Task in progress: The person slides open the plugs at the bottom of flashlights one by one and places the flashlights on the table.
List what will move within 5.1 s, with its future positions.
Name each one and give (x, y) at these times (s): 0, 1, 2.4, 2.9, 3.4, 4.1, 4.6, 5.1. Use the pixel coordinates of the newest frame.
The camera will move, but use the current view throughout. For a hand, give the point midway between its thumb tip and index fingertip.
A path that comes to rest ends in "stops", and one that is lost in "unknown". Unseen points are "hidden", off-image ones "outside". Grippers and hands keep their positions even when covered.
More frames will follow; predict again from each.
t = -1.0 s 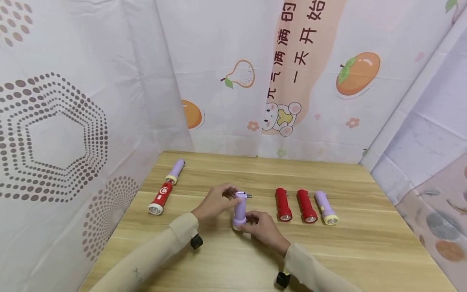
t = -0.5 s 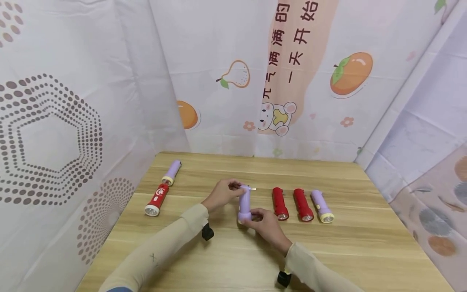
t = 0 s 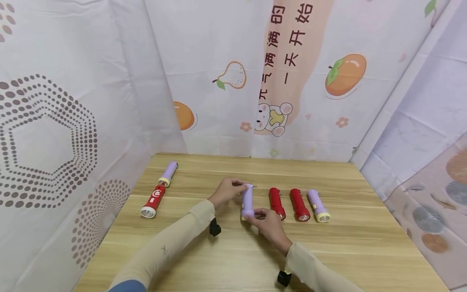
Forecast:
left hand: (246, 187) (247, 187) (249, 191) (243, 194) (232, 196) (229, 201) (211, 188) (184, 176)
right hand: (247, 217) (250, 213) (252, 211) (251, 208) (242, 213) (234, 218) (220, 221) (206, 223)

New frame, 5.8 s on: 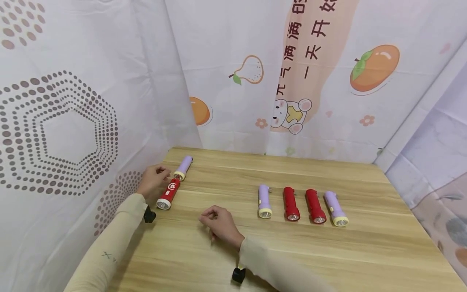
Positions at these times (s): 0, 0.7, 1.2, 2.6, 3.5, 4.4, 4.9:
red flashlight with white emblem: (169, 193) (169, 193) (169, 193) (170, 193) (185, 196) (207, 203) (218, 206)
left hand: (166, 172) (163, 178) (170, 179) (170, 182) (183, 182) (205, 188) (215, 191)
right hand: (198, 220) (178, 210) (168, 201) (163, 208) (179, 210) (204, 218) (216, 223)

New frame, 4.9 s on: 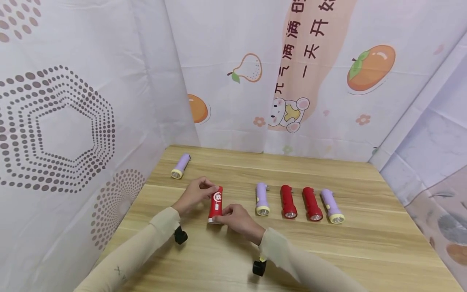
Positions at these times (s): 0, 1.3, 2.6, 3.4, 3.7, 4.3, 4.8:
red flashlight with white emblem: (216, 204) (225, 208) (226, 216) stops
left hand: (214, 189) (224, 192) (223, 210) (222, 206) stops
right hand: (214, 221) (224, 224) stops

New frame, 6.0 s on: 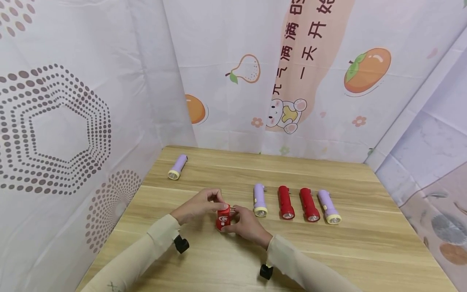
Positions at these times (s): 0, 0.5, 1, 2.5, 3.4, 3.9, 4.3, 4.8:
red flashlight with white emblem: (223, 219) (224, 218) (223, 218) (234, 200) (236, 194) stops
left hand: (223, 208) (221, 211) (220, 211) (230, 183) (233, 180) (234, 180) (234, 182) (234, 185)
right hand: (221, 226) (221, 226) (220, 229) (232, 214) (234, 208) stops

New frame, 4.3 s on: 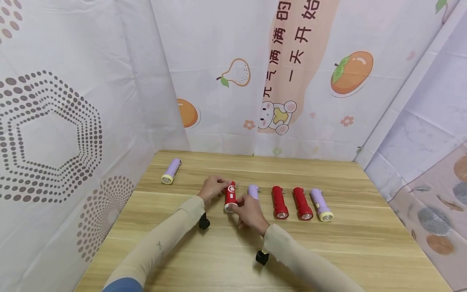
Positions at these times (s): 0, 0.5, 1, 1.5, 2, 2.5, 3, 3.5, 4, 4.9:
left hand: (228, 184) (228, 187) (228, 188) (226, 190) (222, 195) (225, 206) (218, 201) (195, 178) (174, 167) (158, 160)
right hand: (229, 209) (230, 208) (230, 208) (232, 204) (236, 206) (239, 212) (235, 211) (223, 207) (205, 203) (181, 200)

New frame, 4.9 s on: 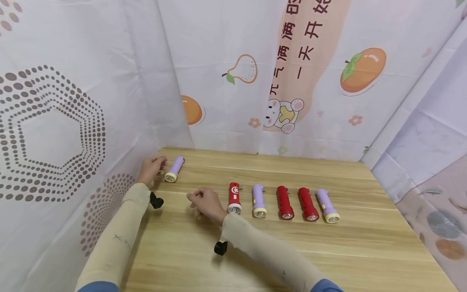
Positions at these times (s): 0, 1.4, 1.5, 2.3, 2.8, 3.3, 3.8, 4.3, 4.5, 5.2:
purple flashlight with yellow rim: (175, 169) (175, 169) (175, 169) (177, 167) (175, 168) (173, 168) (178, 172) (180, 179) (182, 185) (195, 198)
left hand: (162, 158) (165, 162) (166, 163) (169, 168) (169, 164) (168, 158) (173, 161) (175, 167) (176, 171) (188, 184)
right hand: (185, 200) (172, 186) (172, 186) (170, 181) (171, 181) (171, 182) (174, 185) (176, 194) (179, 199) (193, 214)

